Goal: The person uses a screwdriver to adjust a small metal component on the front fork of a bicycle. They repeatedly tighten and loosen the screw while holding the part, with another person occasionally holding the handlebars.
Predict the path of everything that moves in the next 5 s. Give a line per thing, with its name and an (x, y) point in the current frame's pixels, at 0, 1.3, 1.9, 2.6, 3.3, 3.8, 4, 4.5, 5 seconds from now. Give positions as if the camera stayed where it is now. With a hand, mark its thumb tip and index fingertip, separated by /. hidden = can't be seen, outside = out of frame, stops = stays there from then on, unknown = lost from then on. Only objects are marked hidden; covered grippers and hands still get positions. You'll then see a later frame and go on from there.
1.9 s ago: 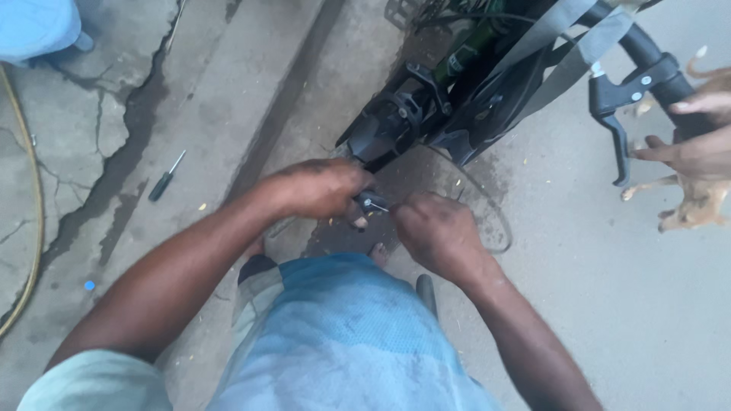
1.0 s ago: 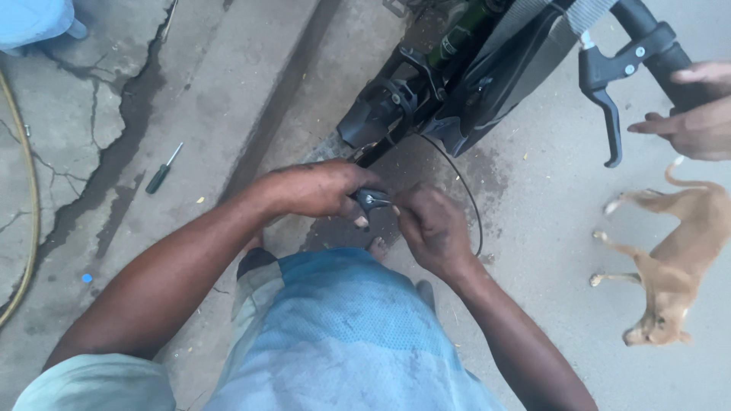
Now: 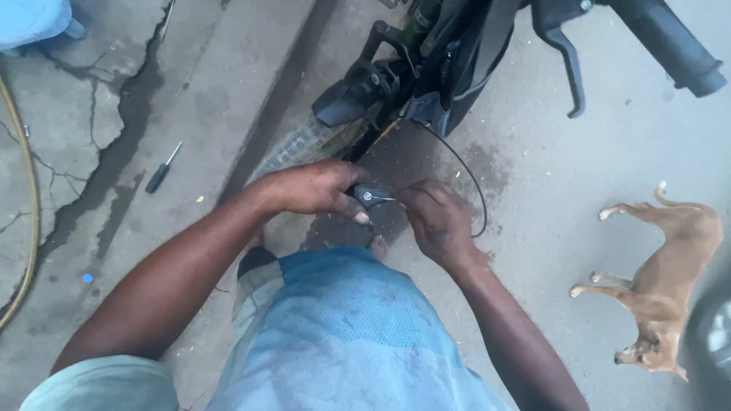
loose black brake lever: (365, 196) (362, 194) (366, 193) (193, 70) (209, 55) stops
brake cable with metal adjuster: (391, 200) (385, 197) (392, 196) (418, 200) (357, 191) (383, 192) (380, 195) (379, 206) (375, 203)
left hand: (364, 224)/(360, 203) (361, 214)/(359, 201) (362, 214)/(358, 195) (190, 86)/(179, 88) (319, 132)/(363, 132) (372, 198)/(382, 181) (373, 206)/(382, 188) (370, 210)/(385, 200) (370, 210)/(377, 202)
right hand: (409, 207)/(398, 199) (395, 204)/(392, 202) (404, 201)/(402, 202) (423, 212)/(419, 209) (368, 214)/(373, 188) (387, 204)/(396, 198) (386, 207)/(395, 199) (379, 222)/(381, 213) (377, 220)/(384, 206)

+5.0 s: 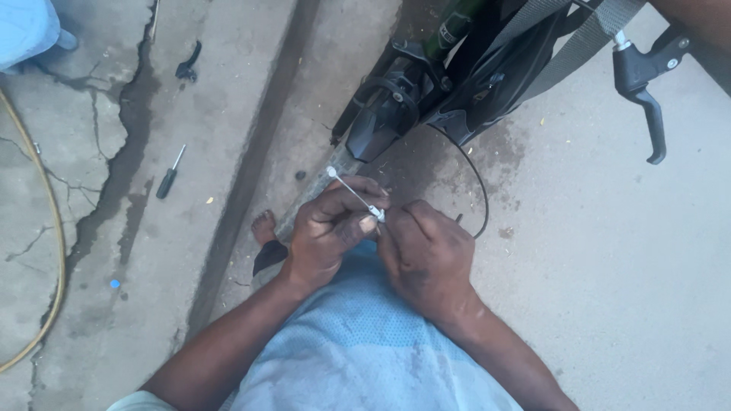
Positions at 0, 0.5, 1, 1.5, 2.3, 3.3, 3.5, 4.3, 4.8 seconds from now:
brake cable with metal adjuster: (377, 213) (387, 222) (383, 215) (373, 214) (392, 224) (396, 256) (392, 254) (395, 255) (389, 246)
left hand: (372, 221)/(379, 211) (376, 225)/(391, 216) (382, 219)/(383, 208) (385, 219)/(374, 215) (373, 223)/(385, 215) (387, 268)/(383, 253) (384, 266)/(382, 250) (378, 260)/(386, 249) (378, 261)/(385, 235)
right hand: (380, 232)/(385, 218) (384, 241)/(372, 225) (382, 223)/(387, 238) (386, 229)/(391, 228) (392, 231)/(395, 245) (407, 266)/(416, 264) (402, 266)/(404, 253) (405, 262)/(409, 255) (402, 261)/(403, 241)

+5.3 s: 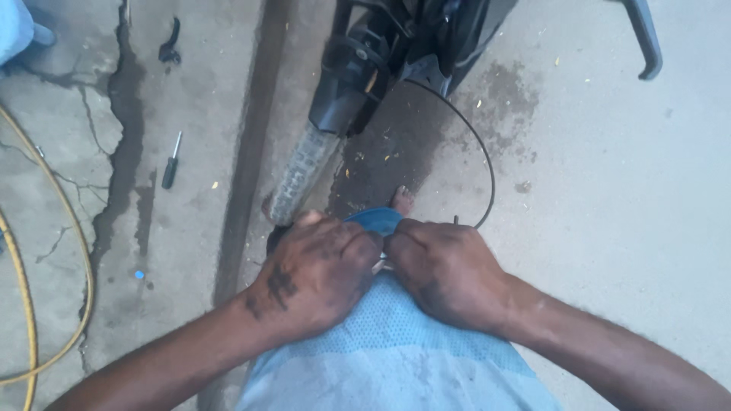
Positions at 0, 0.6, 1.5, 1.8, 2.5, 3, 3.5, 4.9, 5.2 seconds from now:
brake cable with metal adjuster: (383, 256) (390, 242) (382, 241) (384, 240) (395, 228) (407, 214) (410, 191) (461, 207) (446, 214)
left hand: (370, 264)/(371, 250) (361, 257)/(371, 236) (355, 257)/(367, 232) (361, 252)/(360, 241) (365, 248)/(365, 238) (385, 258)/(379, 251) (411, 235)/(392, 182) (427, 237)/(442, 227) (414, 224)/(430, 202)
right hand: (393, 262)/(402, 258) (401, 258)/(395, 233) (399, 257)/(402, 234) (385, 254)/(392, 231) (384, 243)/(383, 236) (420, 183)/(401, 199) (430, 167)/(408, 177) (497, 192)/(450, 198) (478, 215)/(445, 203)

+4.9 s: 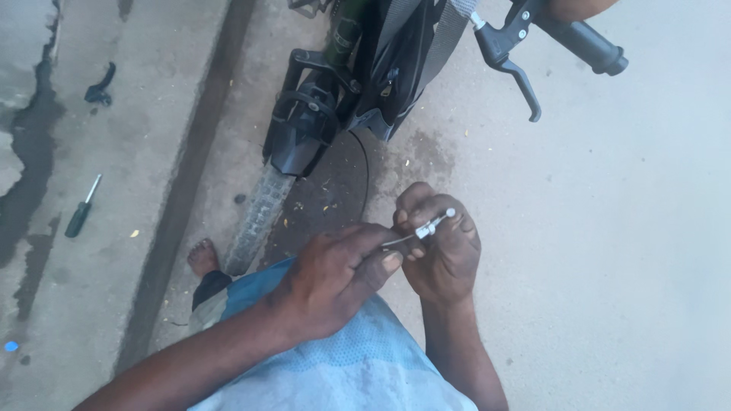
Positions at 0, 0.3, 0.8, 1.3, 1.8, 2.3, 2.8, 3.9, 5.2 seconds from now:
black-handled screwdriver: (83, 207) (83, 207) (83, 207) (83, 207) (83, 207) (83, 207) (97, 227) (239, 265) (201, 212)
brake cable with metal adjuster: (426, 229) (414, 235) (405, 240) (314, 250) (194, 255) (228, 279) (192, 300) outside outside
left hand: (397, 255)/(409, 248) (386, 242)/(400, 224) (377, 246)/(394, 224) (297, 254)/(320, 254) (192, 256)/(204, 248) (227, 286)/(240, 280) (185, 297)/(199, 283) outside unknown
right hand: (456, 217)/(417, 221) (441, 237)/(413, 225) (443, 252)/(411, 227) (329, 244)/(325, 235) (220, 200)/(219, 211) (148, 153)/(162, 148) (91, 249)/(103, 235) (273, 303)/(277, 241) (281, 250)/(278, 208)

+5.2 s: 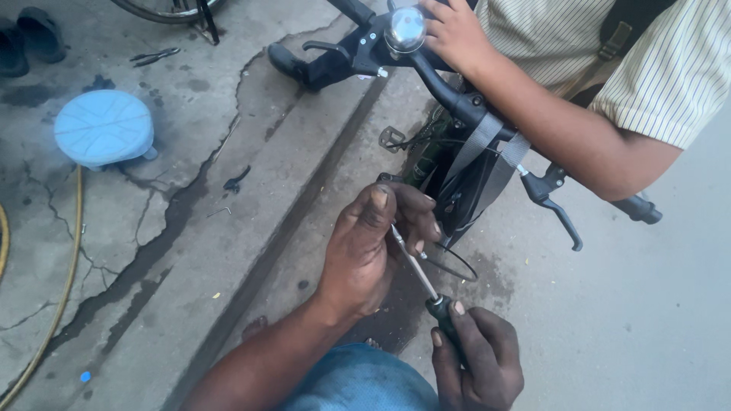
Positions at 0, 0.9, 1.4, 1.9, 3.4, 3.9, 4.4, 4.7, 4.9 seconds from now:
black-handled screwdriver: (432, 297) (437, 299) (429, 304) (414, 299) (425, 285) (420, 256) (405, 257) (416, 250) (451, 244)
brake cable with metal adjuster: (396, 234) (403, 230) (405, 237) (398, 235) (391, 231) (384, 218) (368, 211) (355, 189) (356, 190)
left hand: (375, 191)/(427, 208) (396, 201)/(423, 220) (417, 205)/(413, 222) (414, 204)/(402, 211) (409, 203)/(402, 222) (397, 186)/(389, 196) (377, 181)/(371, 207) (340, 154)/(378, 179) (337, 161)/(384, 173)
right hand: (439, 331)/(455, 304) (443, 334)/(456, 303) (428, 337)/(443, 294) (429, 332)/(410, 294) (428, 315)/(433, 271) (433, 296)/(429, 251) (421, 274)/(401, 253) (421, 280)/(404, 268) (416, 268)/(420, 252)

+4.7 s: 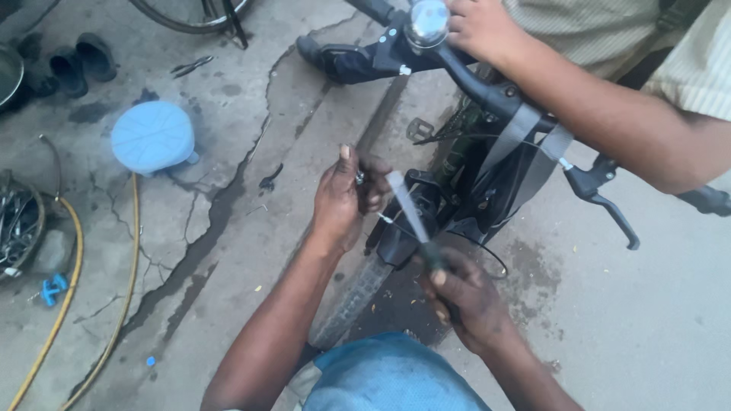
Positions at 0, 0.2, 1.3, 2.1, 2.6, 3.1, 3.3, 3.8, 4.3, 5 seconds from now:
black-handled screwdriver: (425, 240) (463, 232) (407, 165) (445, 174) (427, 256) (432, 259) (431, 261) (405, 256) (386, 251) (406, 248)
brake cable with metal adjuster: (361, 179) (361, 181) (394, 206) (378, 191) (365, 190) (373, 197) (373, 197) (364, 208) (360, 207) (342, 183)
left hand: (343, 144)/(384, 167) (340, 152)/(389, 161) (384, 196)/(408, 194) (362, 181)/(394, 188) (346, 178)/(372, 181) (357, 180)/(381, 183) (358, 180)/(383, 185) (351, 178)/(372, 186) (340, 174)/(355, 180) (319, 167)/(346, 171)
right hand: (431, 270)/(415, 257) (426, 258)/(431, 240) (395, 193)/(403, 183) (424, 197)/(425, 180) (435, 284)/(439, 245) (441, 288)/(442, 250) (442, 290)/(442, 253) (414, 283)/(413, 242) (396, 281)/(397, 239) (425, 287)/(423, 245)

